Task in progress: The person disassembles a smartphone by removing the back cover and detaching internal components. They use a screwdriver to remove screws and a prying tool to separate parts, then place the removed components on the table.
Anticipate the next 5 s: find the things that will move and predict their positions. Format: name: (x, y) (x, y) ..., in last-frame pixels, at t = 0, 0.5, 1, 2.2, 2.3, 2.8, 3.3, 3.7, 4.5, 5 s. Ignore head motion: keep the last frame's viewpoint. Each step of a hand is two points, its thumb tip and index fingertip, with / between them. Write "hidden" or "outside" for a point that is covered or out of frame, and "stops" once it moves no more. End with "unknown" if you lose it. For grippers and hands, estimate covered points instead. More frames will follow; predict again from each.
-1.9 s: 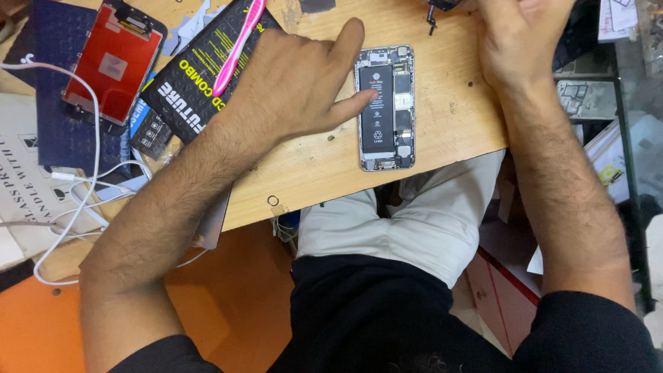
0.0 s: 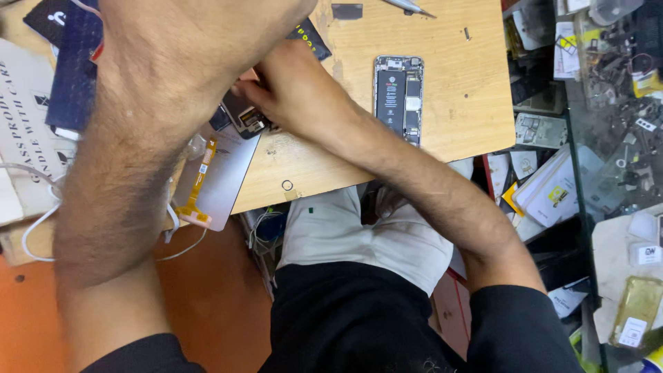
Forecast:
black phone display assembly with flex cables: (243, 104) (235, 86) (225, 67) stops
metal tweezers: (406, 5) (463, 34) (516, 60) (492, 161) (495, 167) (487, 153) (486, 149) (477, 139) (464, 124) (463, 125)

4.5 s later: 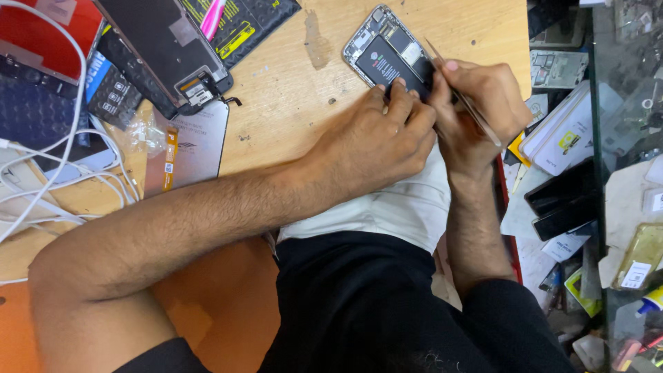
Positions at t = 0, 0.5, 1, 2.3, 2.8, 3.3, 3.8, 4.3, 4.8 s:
opened smartphone body with battery: (396, 62) (391, 70) (391, 62) (397, 79) (389, 81) (390, 81) (395, 79) (401, 74) (391, 70)
metal tweezers: (463, 95) (461, 99) (438, 57) (463, 38) (480, 56) (474, 40) (470, 36) (467, 32) (462, 30)
left hand: (409, 140)/(407, 120) (405, 136)/(406, 116) (405, 141)/(400, 120) (408, 141)/(401, 130) (393, 147)/(411, 104) (396, 145)/(400, 116) (395, 145)/(397, 124) (401, 151)/(401, 127) (406, 151)/(407, 126)
right hand: (438, 74)/(453, 74) (435, 62)/(447, 62) (416, 45)/(428, 47) (430, 27)/(435, 21) (452, 39)/(451, 20) (445, 33)/(441, 15) (431, 29)/(431, 17) (420, 21)/(413, 11) (424, 22)/(419, 14)

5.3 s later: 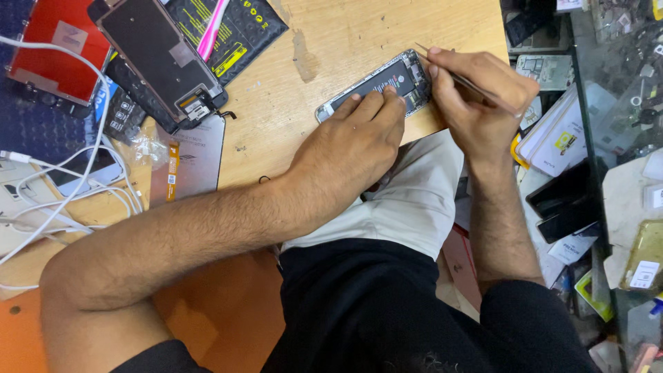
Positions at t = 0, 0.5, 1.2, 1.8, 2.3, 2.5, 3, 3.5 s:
opened smartphone body with battery: (375, 93) (368, 86) (368, 85) (364, 84) (362, 86) (364, 84) (357, 86) (375, 88)
metal tweezers: (469, 83) (494, 63) (460, 70) (449, 66) (403, 65) (419, 66) (378, 54) (429, 54)
left hand: (362, 148)/(387, 107) (349, 142)/(382, 101) (381, 142)/(413, 84) (386, 139)/(406, 93) (395, 140)/(397, 102) (386, 138)/(399, 100) (393, 142)/(395, 104) (405, 143)/(397, 133)
right hand: (440, 61)/(438, 52) (452, 57)/(446, 48) (428, 62)/(428, 56) (401, 57)/(398, 49) (379, 64)/(377, 57) (374, 58)/(371, 50) (347, 57)/(345, 51) (397, 44)/(395, 32)

